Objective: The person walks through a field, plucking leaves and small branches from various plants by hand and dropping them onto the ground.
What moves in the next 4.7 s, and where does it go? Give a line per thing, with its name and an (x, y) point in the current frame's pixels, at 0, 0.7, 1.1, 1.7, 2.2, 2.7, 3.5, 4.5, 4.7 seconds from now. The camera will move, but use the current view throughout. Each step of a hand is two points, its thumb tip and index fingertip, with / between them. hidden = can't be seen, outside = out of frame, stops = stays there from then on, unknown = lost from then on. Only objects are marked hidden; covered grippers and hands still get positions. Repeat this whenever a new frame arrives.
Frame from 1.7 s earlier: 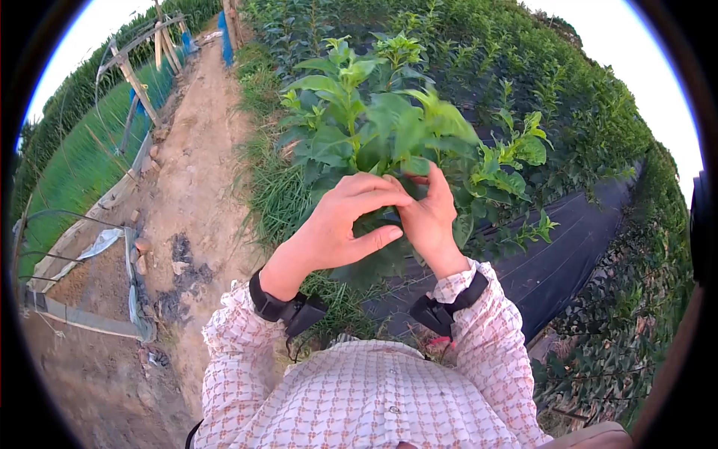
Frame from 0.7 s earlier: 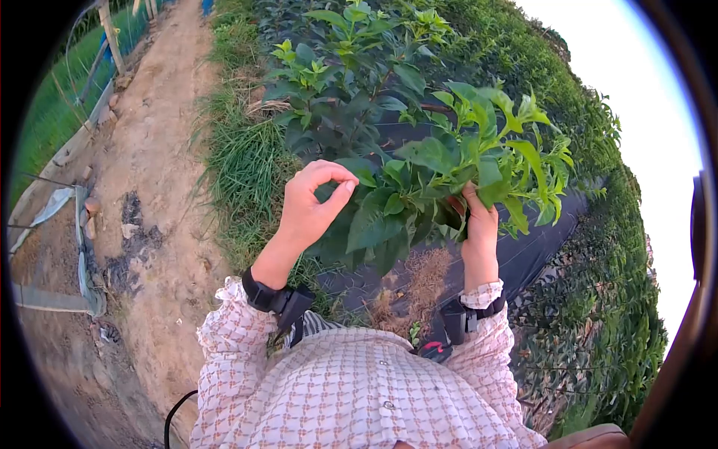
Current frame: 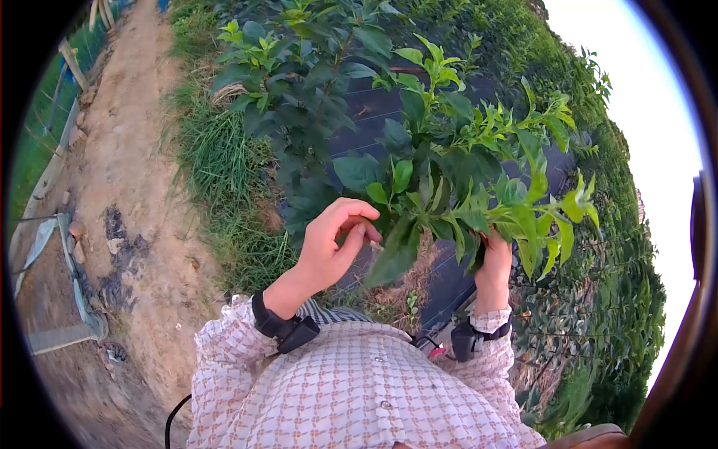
long leafy sapling branch: (510, 213) (501, 155) (468, 113) (494, 197) (506, 259) (507, 273) (509, 262) (504, 233) (497, 227)
left hand: (360, 230)/(377, 219) (391, 198)/(389, 177) (374, 176)/(370, 165) (287, 139)/(290, 132) (383, 132)/(387, 125) (423, 119)/(430, 114) (371, 107)/(371, 100) (347, 129)/(336, 119) (258, 207)/(251, 203)
right hand: (487, 219)/(484, 208) (475, 183)/(473, 173) (452, 155)/(448, 151) (477, 219)/(475, 213) (485, 255)/(480, 246) (484, 267)/(475, 258) (487, 261)/(481, 251) (485, 251)/(484, 239) (482, 247)/(483, 233)

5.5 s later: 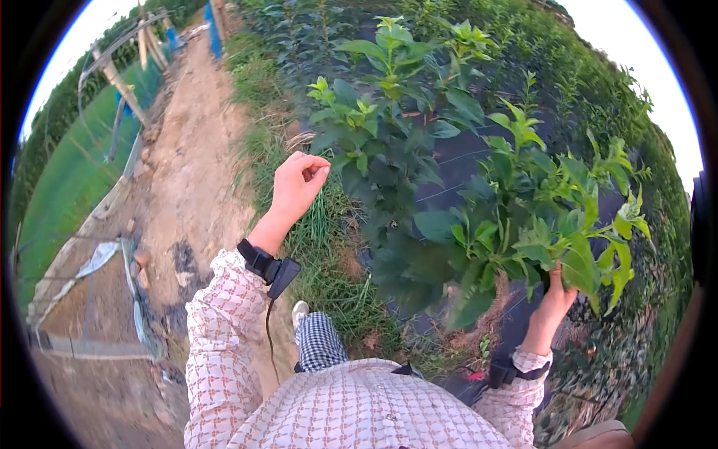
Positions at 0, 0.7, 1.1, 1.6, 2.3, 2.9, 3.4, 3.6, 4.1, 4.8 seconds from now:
long leafy sapling branch: (578, 236) (547, 315) (538, 291) (517, 238) stops
low leafy side shoot: (342, 110) (369, 107) (368, 106) (345, 113) (329, 167) (315, 185) (312, 213) (311, 216) (311, 213) (309, 202)
left hand: (327, 172)/(326, 167) (359, 124)/(360, 122) (359, 110)/(364, 109) (295, 88)/(304, 71) (283, 179)/(290, 170) (265, 195)/(270, 186) (312, 183)/(317, 177) stops
right hand: (556, 263)/(562, 255) (502, 335)/(520, 319) (522, 315)/(526, 311) (518, 324)/(548, 328) (318, 155)/(341, 148) (310, 204)/(315, 200) (300, 232)/(308, 233) (302, 239)/(313, 242) (301, 240)/(310, 239) (300, 225)/(309, 227)

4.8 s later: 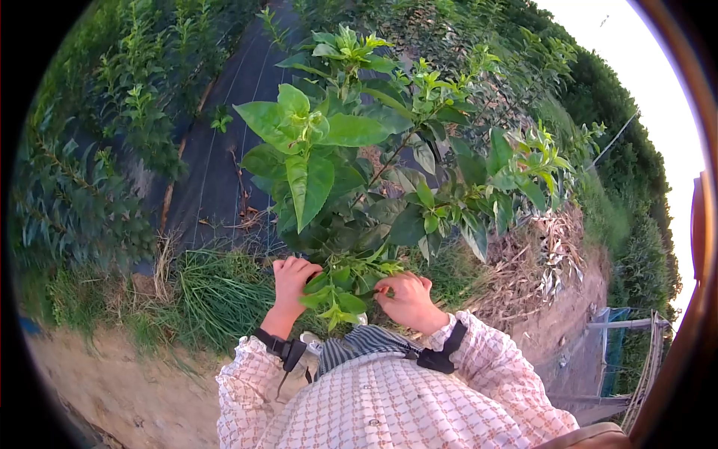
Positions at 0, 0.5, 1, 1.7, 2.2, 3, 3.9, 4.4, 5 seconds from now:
low leafy side shoot: (348, 286) (336, 275) (333, 268) (338, 262) (264, 299) stops
broad-leaved shoot: (303, 135) (303, 135) (303, 135) (303, 135) (295, 124) (272, 251) (273, 182) stops
shoot with curled leaf cluster: (351, 52) (351, 52) (351, 52) (351, 52) (351, 52) (351, 52) (383, 106) (373, 102) (358, 109)
left hand: (322, 282)/(318, 270) (250, 220)/(249, 214) (269, 135)/(263, 125) (312, 135)/(334, 77) (310, 157)/(328, 144) (292, 306)/(306, 296) (379, 140)/(372, 132) (368, 146)/(368, 139) (355, 145)/(349, 126)
right hand: (381, 298)/(379, 291) (373, 287)/(371, 281) (363, 277)/(359, 271) (366, 270)/(361, 265) (392, 191)/(398, 170) (331, 63)/(380, 50) (402, 136)/(398, 132) (381, 124)/(397, 99) (379, 109)/(375, 105)

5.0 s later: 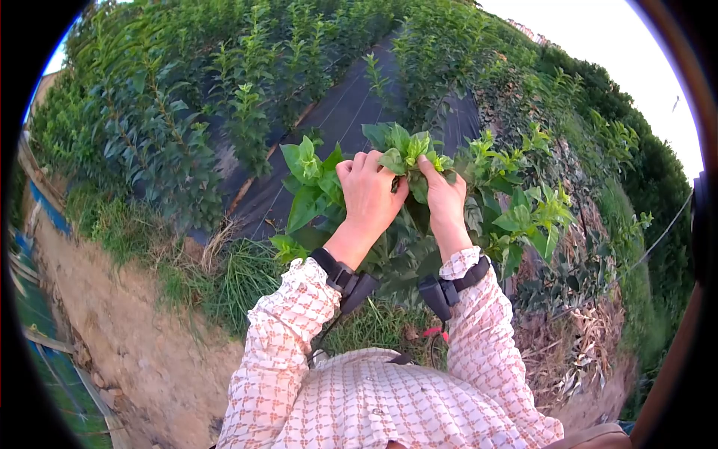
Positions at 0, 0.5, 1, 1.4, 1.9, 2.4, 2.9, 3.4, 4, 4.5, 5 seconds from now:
shoot with curled leaf cluster: (412, 155) (451, 170) (448, 180) (394, 181) (395, 194) (428, 239) (433, 237) (445, 184) (420, 101) (420, 101) hidden
left hand: (401, 178)/(399, 164) (376, 169)/(386, 156) (429, 210)/(423, 198) (400, 208)/(400, 196) (414, 217)/(416, 209) (406, 234)/(407, 224) (278, 202)/(263, 206) (218, 253)/(211, 236) (148, 348)/(144, 340) (133, 345)/(130, 339) (104, 252)/(104, 247)
right hand: (423, 156)/(423, 154) (465, 173)/(482, 197) (464, 187)/(468, 189) (435, 193)/(432, 191) (445, 210)/(440, 209) (448, 239)/(447, 234) (447, 242)/(456, 248) (441, 210)/(448, 200) (243, 239)/(240, 230) (196, 233)/(194, 231) (208, 185)/(209, 186)

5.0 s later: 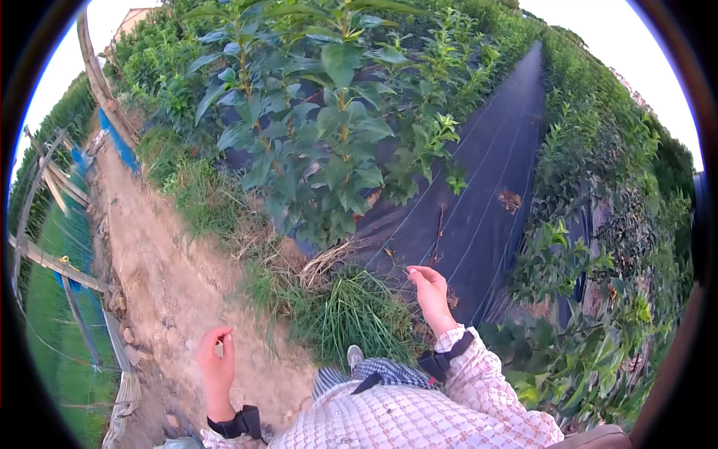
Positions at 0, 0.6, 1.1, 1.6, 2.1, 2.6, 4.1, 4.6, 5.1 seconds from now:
left hand: (226, 337)/(227, 331) (181, 262)/(182, 256) (129, 215)/(129, 211) (131, 199)/(131, 196) (156, 136)/(158, 134) (172, 106)/(173, 104) (181, 85)/(182, 80) (181, 84)/(179, 77) (182, 86)/(181, 82)
right hand: (410, 271)/(406, 268) (334, 229)/(331, 229) (211, 179)/(211, 182) (206, 169)/(207, 172) (220, 133)/(221, 136) (205, 98)/(206, 99) (183, 80)/(185, 81) stops

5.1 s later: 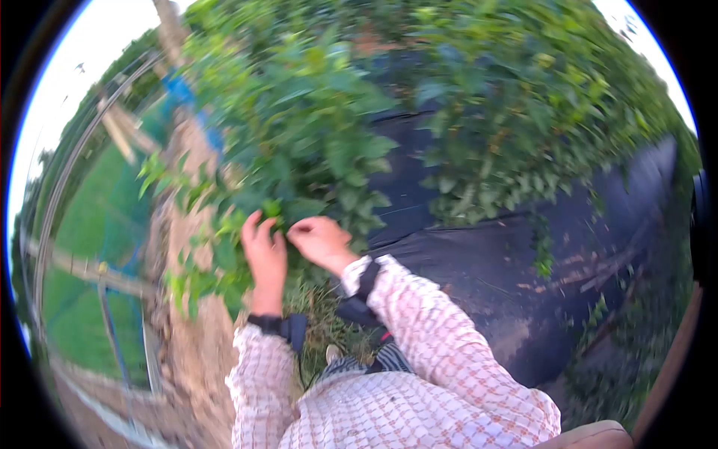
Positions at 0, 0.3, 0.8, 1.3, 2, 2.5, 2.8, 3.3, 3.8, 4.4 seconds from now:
small light-green sprig: (273, 213) (278, 216) (286, 229) (302, 239) (301, 231) (303, 220) (295, 217) (294, 219) (269, 215) (269, 215)
left hand: (273, 235)/(269, 221) (273, 231)/(269, 220) (275, 242)/(275, 230) (279, 247)/(279, 240) (289, 240)/(285, 235) (292, 237)/(287, 232) (295, 235)/(291, 231) (293, 238)/(287, 228) (284, 235)/(274, 222) (286, 237)/(283, 232)
right hand: (293, 235)/(292, 236) (285, 234)/(288, 211) (296, 244)/(298, 241) (316, 244)/(321, 244) (310, 238)/(315, 240) (315, 225)/(319, 229) (317, 219)/(318, 226) (301, 233)/(306, 230) (325, 204)/(335, 192) (353, 113)/(361, 115)

